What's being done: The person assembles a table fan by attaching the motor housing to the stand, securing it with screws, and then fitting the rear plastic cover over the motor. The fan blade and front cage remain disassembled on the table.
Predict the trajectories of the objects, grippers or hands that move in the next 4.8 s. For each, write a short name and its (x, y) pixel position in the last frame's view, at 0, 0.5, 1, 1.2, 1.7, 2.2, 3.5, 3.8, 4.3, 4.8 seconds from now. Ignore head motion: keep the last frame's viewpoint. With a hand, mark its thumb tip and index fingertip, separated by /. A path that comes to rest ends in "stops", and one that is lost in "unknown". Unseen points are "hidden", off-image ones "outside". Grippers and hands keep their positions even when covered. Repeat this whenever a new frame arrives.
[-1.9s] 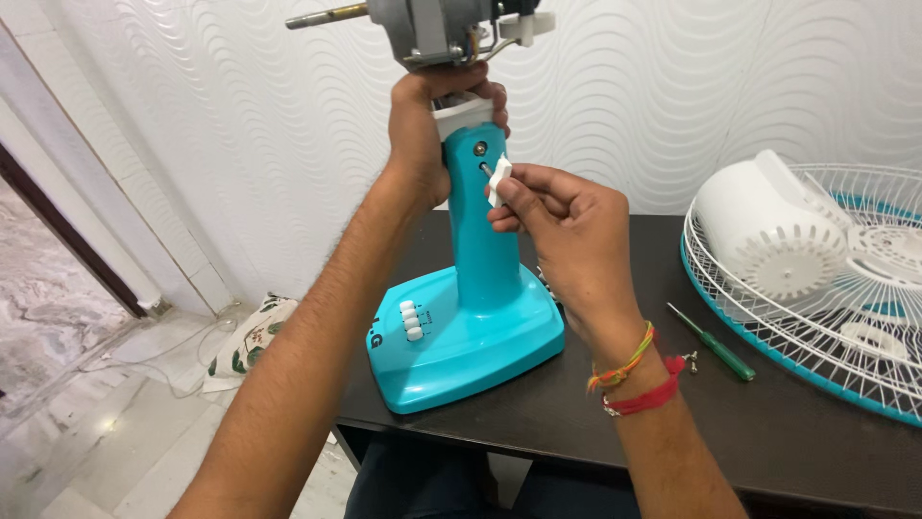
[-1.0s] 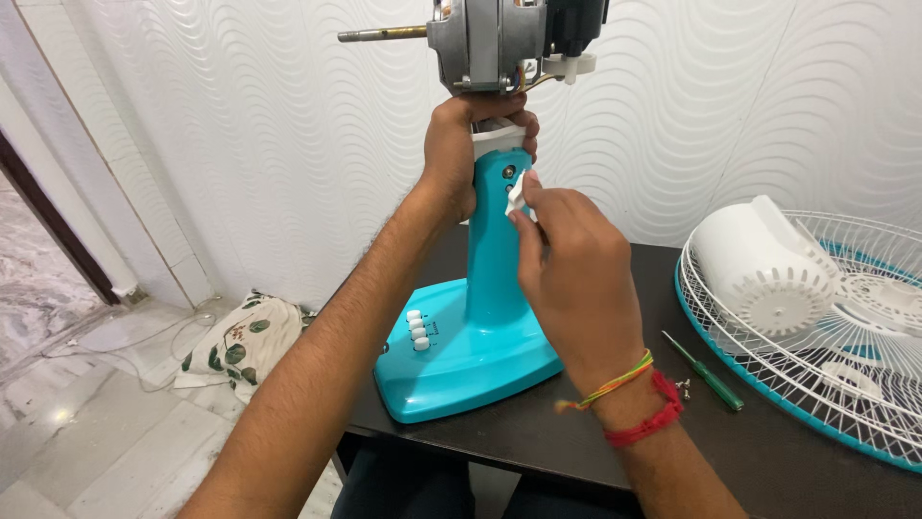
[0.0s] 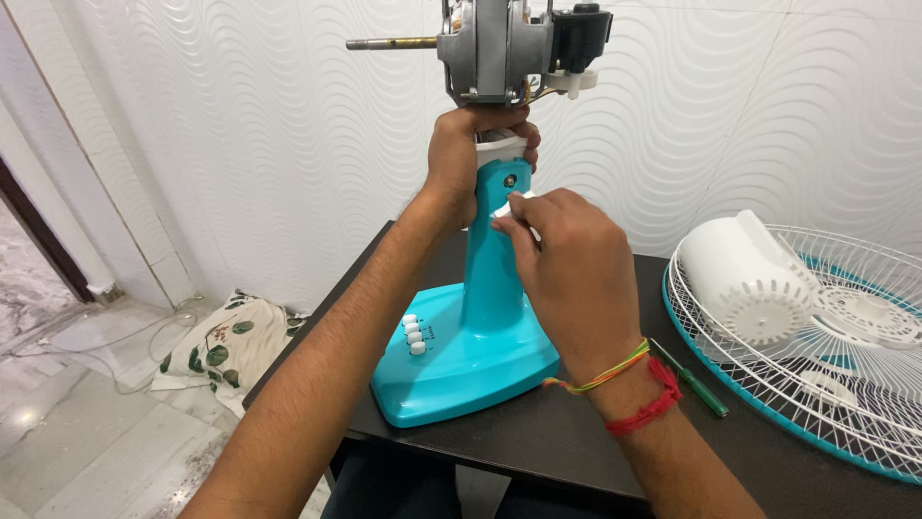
turquoise table fan stand with motor: (491, 261) (489, 263) (495, 261) (491, 264) (494, 262) (497, 263) (501, 264) (501, 264) (504, 267) (507, 272)
white wing knob bolt: (509, 208) (510, 208) (518, 193) (513, 202) (522, 199) (505, 200) (521, 203) (529, 197) (531, 196) (567, 189)
left hand: (519, 109)/(525, 123) (517, 113)/(526, 127) (519, 112)/(529, 129) (521, 112)/(529, 127) (519, 114)/(530, 127) (519, 116)/(531, 128) (531, 121)/(541, 136) (531, 117)/(542, 130) (541, 127)/(551, 147) (545, 124)/(552, 149)
right hand: (494, 221)/(511, 207) (534, 199)/(522, 235) (508, 200)/(541, 250) (534, 185)/(507, 244) (504, 197)/(541, 229) (535, 204)/(536, 270) (554, 175)/(537, 241) (551, 168)/(537, 239) (536, 227)/(561, 209) (579, 268)/(582, 282)

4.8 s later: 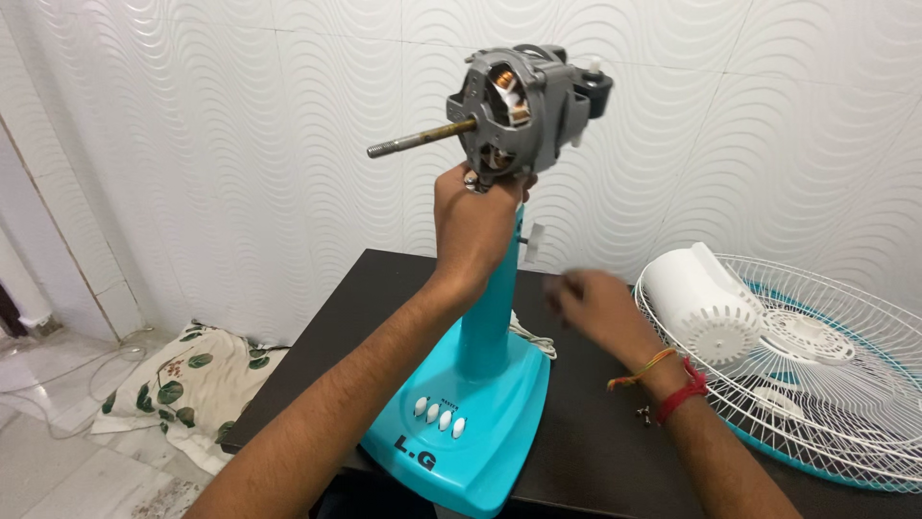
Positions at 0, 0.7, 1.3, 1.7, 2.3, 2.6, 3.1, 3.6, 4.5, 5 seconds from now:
turquoise table fan stand with motor: (491, 297) (511, 309) (508, 306) (511, 302) (509, 291) stops
white wing knob bolt: (533, 242) (533, 242) (533, 242) (533, 242) (533, 242) (533, 242) (533, 242) (533, 242) (533, 242) (557, 236)
left hand: (524, 164)/(530, 185) (554, 178)/(548, 188) (545, 183)/(539, 191) (561, 183)/(542, 179) (582, 216)/(479, 80) (571, 200)/(497, 73) (568, 199)/(519, 108) (577, 197)/(526, 119) (570, 190)/(554, 167) (577, 188)/(562, 173)
right hand: (552, 289)/(555, 302) (537, 316)/(533, 307) (580, 212)/(648, 131) (555, 177)/(595, 87) (566, 171)/(589, 88) (569, 134)/(579, 74) (586, 149)/(613, 94) (569, 149)/(585, 105) (571, 232)/(572, 182) (560, 252)/(561, 223)

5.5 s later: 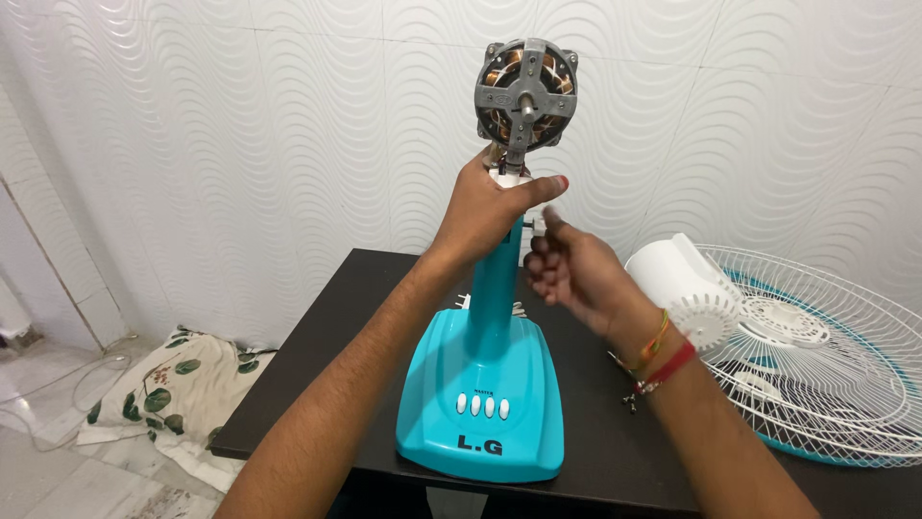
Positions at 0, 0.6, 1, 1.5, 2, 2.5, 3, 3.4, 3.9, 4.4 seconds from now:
right hand: (551, 204)/(535, 242) (541, 219)/(537, 250) (543, 215)/(537, 229) (537, 220)/(533, 256) (546, 212)/(531, 243) (533, 226)/(530, 221) (544, 194)/(538, 255) (549, 206)/(530, 250) (527, 238)/(541, 212) (531, 243)/(534, 206)

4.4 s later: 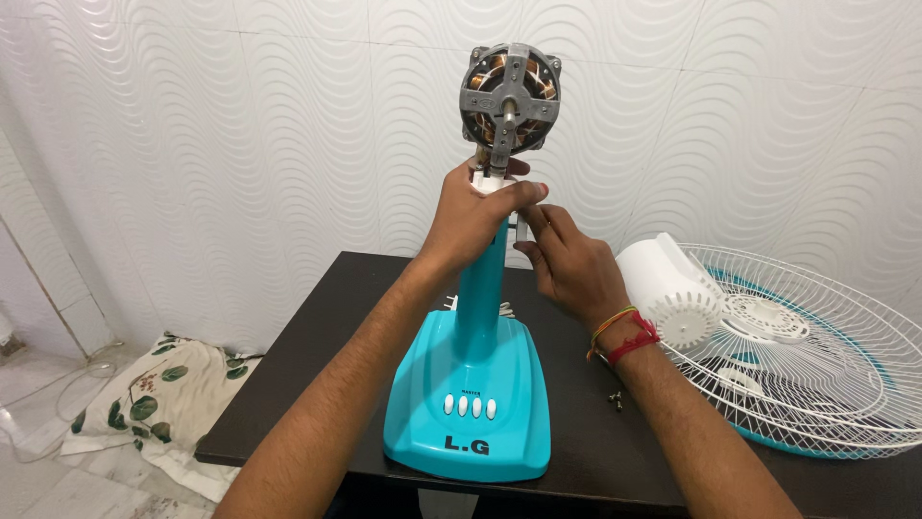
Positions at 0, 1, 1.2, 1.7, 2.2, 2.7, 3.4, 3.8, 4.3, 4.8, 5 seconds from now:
white wing knob bolt: (521, 228) (519, 226) (520, 215) (513, 221) (519, 222) (514, 225) (515, 225) (514, 231) (514, 238) (513, 245) (513, 249)
right hand: (519, 244)/(521, 206) (516, 233)/(517, 213) (515, 221)/(515, 221) (522, 206)/(511, 240) (521, 216)/(521, 249) (525, 210)/(525, 257) (526, 206)/(525, 268) (525, 211)/(522, 261) (529, 209)/(521, 261) (529, 214)/(515, 269) (526, 215)/(514, 269)

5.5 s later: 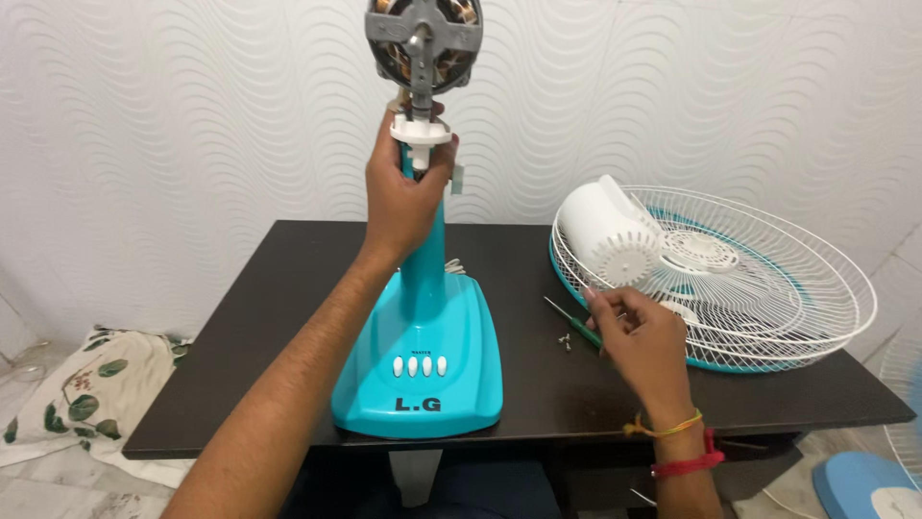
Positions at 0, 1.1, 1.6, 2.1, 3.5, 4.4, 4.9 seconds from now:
green screwdriver: (578, 324) (601, 332) (431, 75) (318, 18) (327, 31) (329, 32) (343, 39)
left hand: (452, 142)/(439, 108) (459, 146)/(440, 112) (443, 151)/(430, 104) (375, 111)/(392, 105) (387, 91)/(393, 79) (399, 86)/(382, 51) (391, 73)/(381, 49)
right hand: (589, 296)/(589, 303) (628, 338)/(639, 327) (579, 95)/(605, 37) (415, 21)/outside (386, 1)/outside outside (374, 6)/outside

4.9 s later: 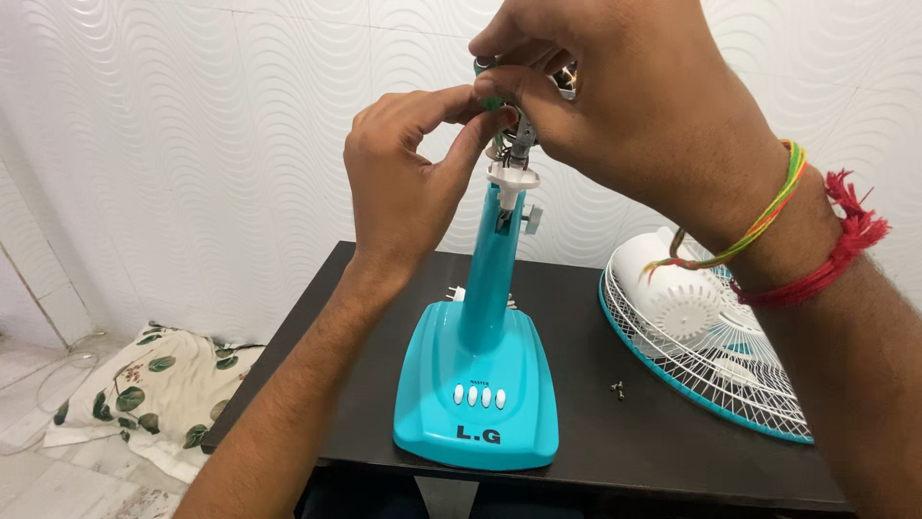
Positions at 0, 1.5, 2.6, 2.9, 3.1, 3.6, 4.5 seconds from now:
right hand: (502, 72)/(501, 50) (508, 66)/(503, 52) (501, 58)/(499, 49) (503, 58)/(496, 49) (499, 56)/(490, 41) (486, 54)/(494, 49) (513, 55)/(497, 48)

